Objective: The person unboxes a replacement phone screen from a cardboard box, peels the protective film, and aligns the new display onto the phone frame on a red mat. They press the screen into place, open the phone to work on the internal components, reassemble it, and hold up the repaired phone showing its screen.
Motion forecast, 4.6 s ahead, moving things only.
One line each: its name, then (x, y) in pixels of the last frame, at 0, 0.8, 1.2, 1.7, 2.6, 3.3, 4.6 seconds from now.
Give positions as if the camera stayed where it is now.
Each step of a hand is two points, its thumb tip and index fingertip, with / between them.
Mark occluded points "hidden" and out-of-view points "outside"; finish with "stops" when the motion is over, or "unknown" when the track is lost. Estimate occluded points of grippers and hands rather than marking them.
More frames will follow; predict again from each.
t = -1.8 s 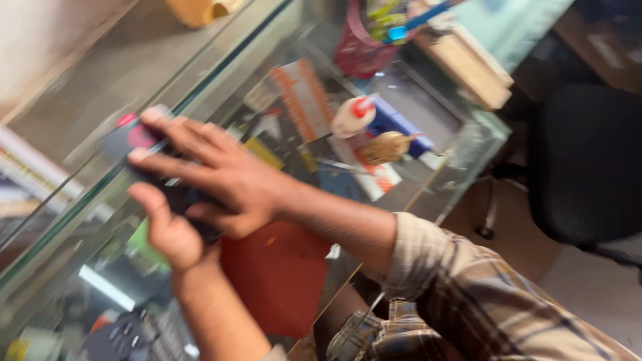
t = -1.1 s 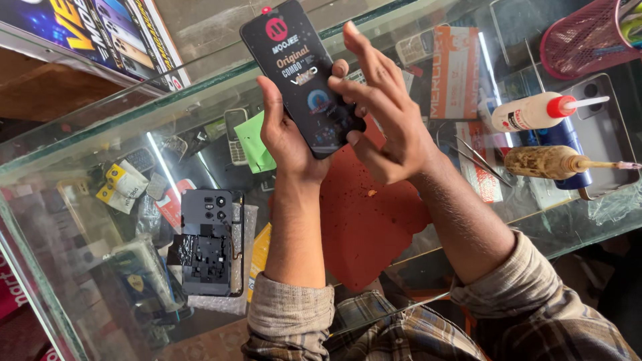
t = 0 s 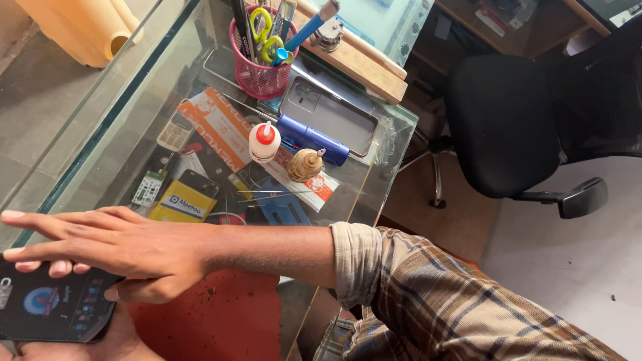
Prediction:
black smartphone with new screen and open back: (20, 299) (30, 297) (26, 297) (29, 294) (18, 263) (66, 241) (100, 229)
left hand: outside/(30, 268) (23, 306)/(30, 248) (8, 318)/(27, 244) outside/(17, 251) outside/(33, 218) (22, 283)/(63, 224) (51, 269)/(96, 214)
right hand: (141, 302)/(36, 252) (138, 302)/(45, 262) (137, 305)/(34, 266) (132, 305)/(36, 267) (139, 256)/(45, 209) (118, 249)/(74, 188) (130, 227)/(100, 209)

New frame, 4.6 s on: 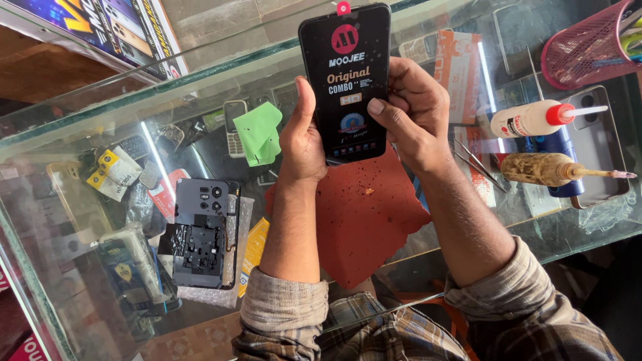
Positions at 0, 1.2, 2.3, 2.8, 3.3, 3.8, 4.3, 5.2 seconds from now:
black smartphone with new screen and open back: (348, 84) (353, 85) (354, 83) (345, 81) (328, 76) (325, 72) stops
left hand: (295, 83)/(343, 71) (299, 85)/(348, 77) (303, 82)/(343, 73) (296, 81)/(336, 70) (275, 76)/(354, 72) (271, 70)/(353, 62) (271, 71)/(340, 58) (272, 66)/(338, 51)
right hand: (374, 101)/(370, 70) (421, 88)/(379, 74) (414, 84)/(376, 44) (394, 91)/(377, 42) (360, 152)/(370, 35) (355, 157)/(366, 34) (356, 165)/(362, 35) (354, 155)/(363, 29)

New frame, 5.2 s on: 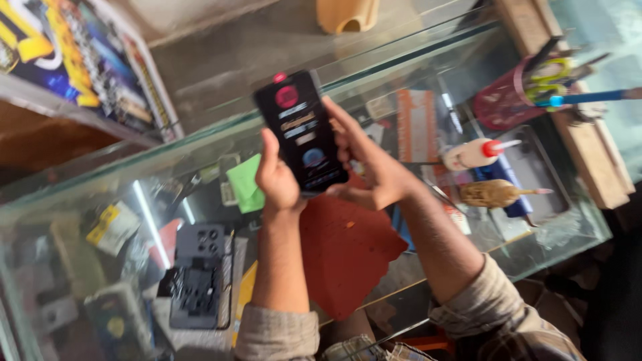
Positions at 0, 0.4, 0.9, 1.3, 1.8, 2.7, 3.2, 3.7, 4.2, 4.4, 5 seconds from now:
black smartphone with new screen and open back: (301, 132) (305, 131) (309, 130) (306, 133) (283, 140) (310, 130) (315, 132) (317, 128) (320, 129) (317, 125) (305, 140)
left hand: (259, 129)/(312, 114) (262, 128)/(330, 116) (266, 128)/(330, 115) (263, 132)/(327, 121) (237, 141)/(291, 125) (265, 130)/(336, 123) (269, 131)/(336, 123) (271, 130)/(337, 121) (273, 132)/(336, 127) (272, 131)/(332, 117) (305, 122)/(298, 115)
right hand: (332, 196)/(330, 98) (348, 179)/(337, 98) (348, 171)/(339, 98) (344, 177)/(336, 101) (321, 182)/(325, 107) (342, 173)/(340, 103) (353, 165)/(347, 103) (356, 165)/(349, 102) (352, 155)/(353, 102) (333, 151)/(351, 92) (334, 162)/(343, 156)

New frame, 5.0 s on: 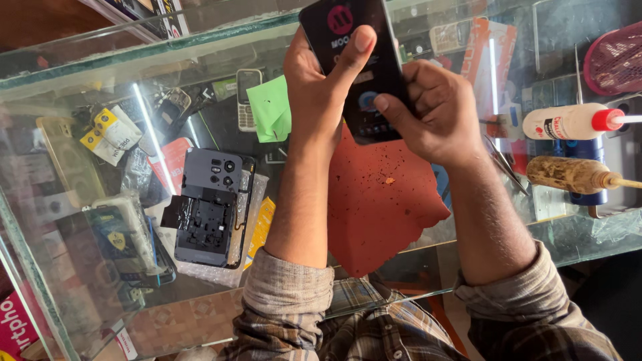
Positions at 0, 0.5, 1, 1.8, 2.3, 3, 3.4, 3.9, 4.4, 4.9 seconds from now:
black smartphone with new screen and open back: (356, 66) (366, 84) (366, 87) (365, 88) (348, 66) (378, 48) (341, 60) (392, 93) (399, 103) (400, 105)
left hand: (366, 38)/(355, 27) (386, 47)/(374, 43) (386, 48)/(374, 46) (384, 48)/(373, 46) (350, 28)/(343, 27) (375, 48)/outside (357, 103)/(385, 17) (384, 130)/(418, 83) (392, 133)/(412, 117) (397, 136)/(422, 106)
right hand: (384, 102)/(397, 96) (413, 85)/(412, 87) (412, 98)/(413, 104) (410, 98)/(412, 105) (378, 112)/(376, 93) (389, 80)/(404, 72) (378, 137)/(383, 95) (417, 81)/(457, 19) (414, 84)/(434, 46) (417, 82)/(434, 46)

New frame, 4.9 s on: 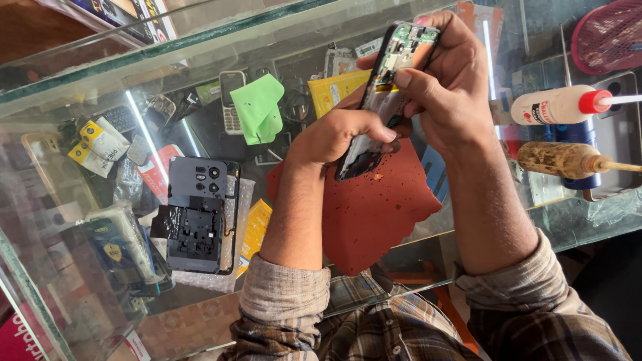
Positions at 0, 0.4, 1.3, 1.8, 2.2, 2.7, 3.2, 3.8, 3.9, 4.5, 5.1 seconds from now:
black smartphone with new screen and open back: (384, 98) (381, 101) (368, 89) (373, 89) (381, 97) (382, 97) (382, 104) stops
left hand: (384, 129)/(407, 97) (379, 134)/(405, 105) (361, 125)/(392, 85) (370, 123)/(396, 79) (376, 130)/(401, 85) (364, 138)/(387, 80) (356, 152)/(383, 83) (368, 142)/(397, 96) (368, 138)/(392, 88) (380, 136)/(395, 82) (379, 134)/(405, 92)
right hand: (398, 74)/(414, 35) (396, 82)/(418, 39) (400, 70)/(407, 59) (387, 74)/(391, 63) (391, 80)/(402, 74) (389, 99)/(398, 90) (378, 119)/(391, 106) (404, 99)/(428, 23) (402, 95)/(426, 28) (402, 90)/(427, 38) (402, 87)/(427, 43)

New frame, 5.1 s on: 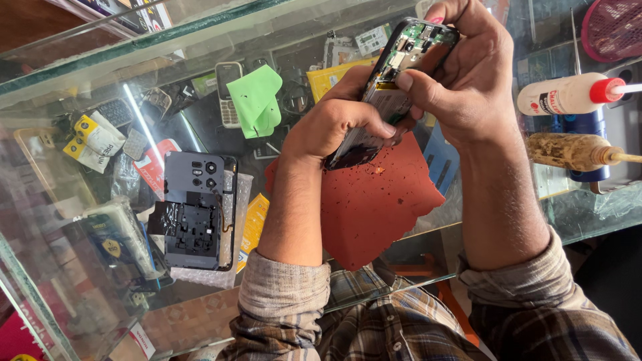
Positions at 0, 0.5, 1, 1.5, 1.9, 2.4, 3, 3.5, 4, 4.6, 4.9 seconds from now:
black smartphone with new screen and open back: (388, 92) (387, 90) (386, 92) (390, 88) (425, 59) (430, 86) (430, 89) (432, 70) (435, 56) (424, 77) (417, 178)
left hand: (381, 126)/(408, 82) (382, 127)/(404, 74) (383, 128)/(407, 72) (384, 121)/(412, 76) (419, 94)/(416, 93) (417, 109)/(412, 103) (419, 112)/(418, 101) (420, 100)/(423, 88) (425, 94)/(423, 84) (424, 97)/(425, 86) (397, 174)/(416, 155)
right hand: (405, 77)/(432, 30) (408, 80)/(433, 25) (403, 77)/(428, 22) (405, 74)/(430, 20) (425, 64)/(472, 3) (423, 101)/(452, 58) (419, 105)/(454, 61) (422, 75)/(471, 30) (430, 60)/outside (423, 66)/(452, 16) (411, 157)/(431, 108)

